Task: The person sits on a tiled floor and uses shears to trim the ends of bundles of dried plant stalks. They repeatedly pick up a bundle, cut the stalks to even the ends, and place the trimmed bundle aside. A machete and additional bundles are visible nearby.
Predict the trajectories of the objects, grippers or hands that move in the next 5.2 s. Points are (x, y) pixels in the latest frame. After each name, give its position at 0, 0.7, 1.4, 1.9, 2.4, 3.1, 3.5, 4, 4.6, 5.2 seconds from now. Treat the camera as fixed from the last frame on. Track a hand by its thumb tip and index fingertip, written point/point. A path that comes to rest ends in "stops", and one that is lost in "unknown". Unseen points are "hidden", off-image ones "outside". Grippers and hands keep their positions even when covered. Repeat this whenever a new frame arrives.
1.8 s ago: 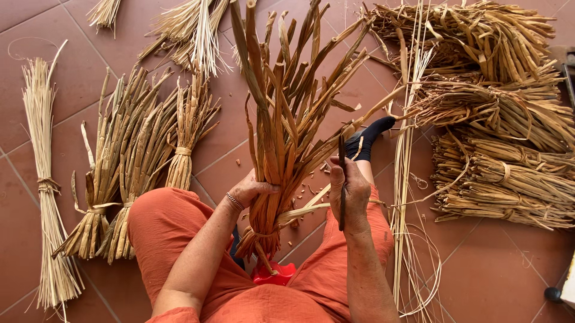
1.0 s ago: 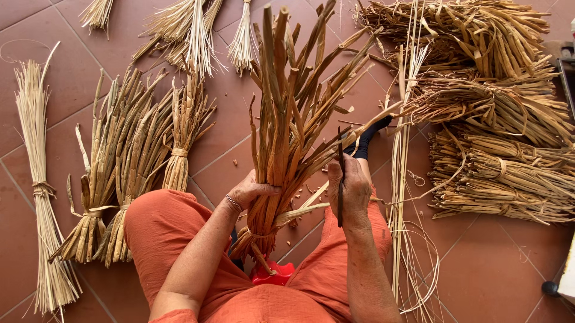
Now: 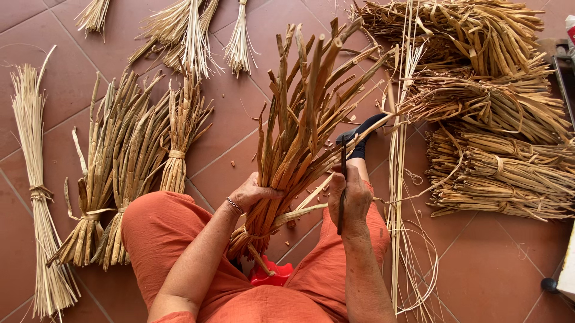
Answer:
black metal shears: (343, 182) (363, 175) (370, 169) (364, 176) (357, 181) (362, 182) (359, 183) (370, 181) (332, 193) (334, 193)
tied bundle of dried stalks with ragged ends: (293, 153) (299, 155) (301, 154) (296, 155) (296, 157) (294, 157) (297, 158) (295, 156) (310, 148) (317, 155)
left hand: (281, 196)/(285, 182) (283, 200)/(289, 186) (283, 201)/(288, 188) (280, 202)/(286, 186) (280, 203)/(285, 185) (279, 200)/(285, 184) (280, 204)/(287, 187) (282, 199)/(287, 188) (300, 186)/(290, 172) (300, 190)/(290, 172)
right hand: (339, 177)/(336, 170) (356, 165)/(359, 150) (374, 162)/(356, 159) (362, 162)/(347, 164) (356, 168)/(341, 175) (371, 178)/(346, 172) (357, 174)/(341, 172) (381, 179)/(355, 180) (325, 185)/(319, 180) (328, 182)/(326, 185)

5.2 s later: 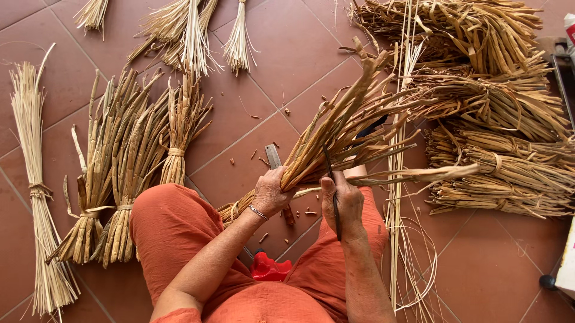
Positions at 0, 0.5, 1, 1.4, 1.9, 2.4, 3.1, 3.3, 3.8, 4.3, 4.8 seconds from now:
black metal shears: (333, 190) (355, 185) (357, 189) (362, 194) (385, 177) (381, 178) (378, 181) (378, 180) (377, 184) (381, 182) (398, 188)
tied bundle of dried stalks with ragged ends: (316, 153) (314, 152) (307, 151) (313, 154) (316, 158) (313, 159) (301, 157) (306, 158) (302, 163) (296, 152) (295, 148)
left hand: (299, 188)/(290, 169) (301, 187)/(291, 178) (304, 190)/(301, 174) (302, 190)/(298, 173) (299, 194)/(291, 176) (291, 188)/(287, 171) (290, 189)/(286, 170) (290, 192)/(286, 172) (282, 183)/(279, 165) (278, 183)/(272, 169) (278, 179)/(276, 163)
right hand: (327, 178)/(325, 182) (371, 176)/(339, 181) (376, 177)/(343, 185) (379, 184)/(346, 183) (383, 159)/(370, 167) (370, 158)/(375, 169) (374, 166)/(368, 177) (373, 161)/(371, 169) (366, 165)/(377, 171) (384, 168)/(370, 177) (391, 177)/(398, 173)

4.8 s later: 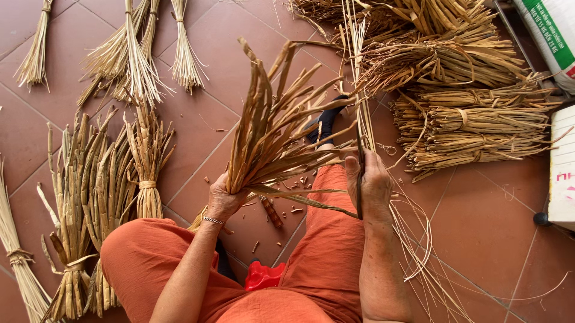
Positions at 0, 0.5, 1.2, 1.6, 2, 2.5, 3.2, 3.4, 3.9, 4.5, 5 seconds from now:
black metal shears: (360, 169) (357, 169) (466, 209) (330, 211) (290, 219) (291, 218) (290, 215) (291, 215) (293, 213) (308, 202) (308, 210)
tied bundle of dried stalks with ragged ends: (261, 153) (262, 153) (244, 152) (228, 151) (220, 155) (209, 158) (230, 170) (229, 171) (233, 167) (144, 131) (88, 203)
left hand: (251, 187)/(245, 171) (251, 189)/(245, 173) (251, 178)/(248, 170) (232, 167)/(241, 173) (211, 157)/(222, 159) (187, 150)/(212, 143) (264, 204)/(251, 205) (262, 205)/(253, 205) (260, 208)/(253, 204) (138, 128)/(137, 111) (109, 234)/(94, 212)
right hand: (348, 160)/(359, 153) (350, 157)/(353, 163) (494, 229)/(463, 186) (340, 201)/(318, 199) (268, 222)/(277, 211) (268, 226)/(278, 212) (269, 221)/(279, 211) (270, 219)/(278, 211) (274, 211)/(280, 210) (296, 189)/(299, 190) (292, 200)/(297, 198)

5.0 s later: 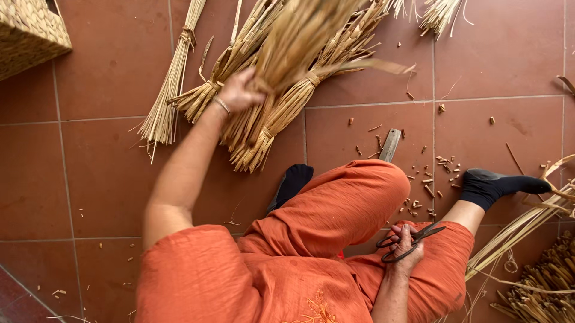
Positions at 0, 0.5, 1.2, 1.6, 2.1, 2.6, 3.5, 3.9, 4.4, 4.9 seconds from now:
black metal shears: (409, 240) (400, 235) (394, 233) (397, 238) (502, 308) outside outside outside outside outside
tied bundle of dried stalks with ragged ends: (287, 58) (287, 74) (297, 83) (351, 104) stops
left hand: (266, 95)/(270, 63) (267, 138)/(272, 118) (262, 130)/(262, 83) (284, 129)/(285, 86) (324, 116)/(326, 95) (395, 96)/(402, 82) (395, 117)/(403, 109) (407, 127)/(410, 119) (403, 124)/(404, 117) (422, 170)/(434, 159)
right hand: (407, 219)/(409, 221) (393, 210)/(396, 213) (387, 208)/(391, 207) (402, 218)/(395, 218) (525, 305)/(510, 291) outside outside outside outside outside

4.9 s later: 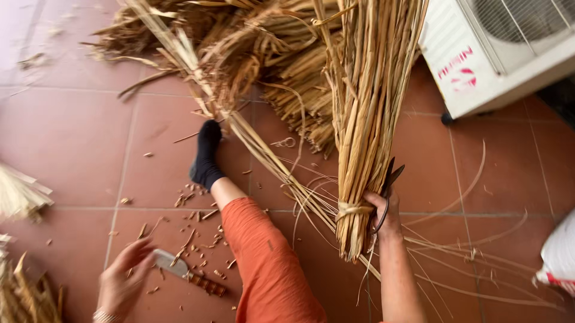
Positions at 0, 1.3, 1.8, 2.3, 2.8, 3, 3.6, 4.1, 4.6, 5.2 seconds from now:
black metal shears: (386, 193) (240, 263) (240, 265) (243, 268) (226, 264) (222, 249) (229, 258) (227, 274) (226, 277) (250, 231)
bundle of straight dried stalks with wide tie: (370, 117) (187, 198) (188, 207) (189, 210) (187, 193) (179, 197) (220, 207) (202, 209) (182, 201) (168, 180)
left hand: (153, 257)/(146, 240) (148, 265)/(160, 245) (142, 260)/(152, 247) (131, 264)/(146, 245) (193, 283)/(184, 254) (197, 278)/(161, 258) (192, 275)/(172, 264) (163, 277)/(159, 242) (144, 266)/(125, 228) (147, 256)/(128, 230)
right hand: (367, 192)/(369, 177) (213, 249)/(208, 237) (213, 253)/(209, 238) (213, 253)/(211, 237) (200, 252)/(200, 235) (201, 242)/(207, 232) (201, 244)/(198, 232) (198, 275)/(193, 259) (198, 287)/(192, 263) (240, 226)/(237, 215)

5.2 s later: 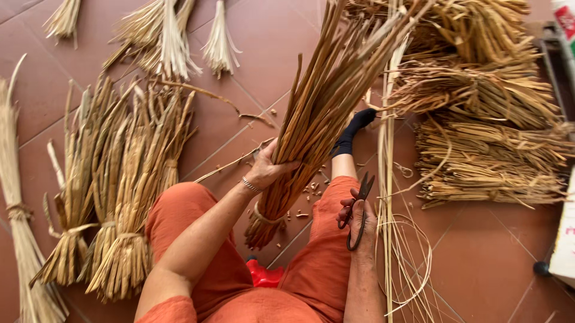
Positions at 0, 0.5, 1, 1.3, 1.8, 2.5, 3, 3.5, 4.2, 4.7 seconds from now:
black metal shears: (358, 208) (426, 195) (437, 202) (457, 198) (469, 199) (475, 239) (424, 231) (419, 229) (450, 264) (409, 234)
bundle of straight dried stalks with wide tie: (314, 126) (325, 154) (328, 168) (324, 174) (317, 193) (319, 192) (315, 191) (322, 196) (328, 189) (326, 196)
left hand: (297, 165)/(295, 138) (290, 186)/(295, 161) (290, 194)/(298, 173) (284, 201)/(295, 180) (274, 214)/(289, 197) (276, 212)/(289, 194) (276, 211)/(288, 193) (279, 216)/(293, 195) (292, 219)/(303, 194) (293, 220)/(299, 195)
right hand: (361, 200)/(353, 190) (428, 189)/(419, 165) (440, 196)/(421, 183) (471, 192)/(442, 174) (483, 194)/(442, 170) (468, 226)/(461, 197) (406, 228)/(419, 209) (406, 219)/(415, 200) (430, 239)/(454, 216) (389, 228)/(420, 210)

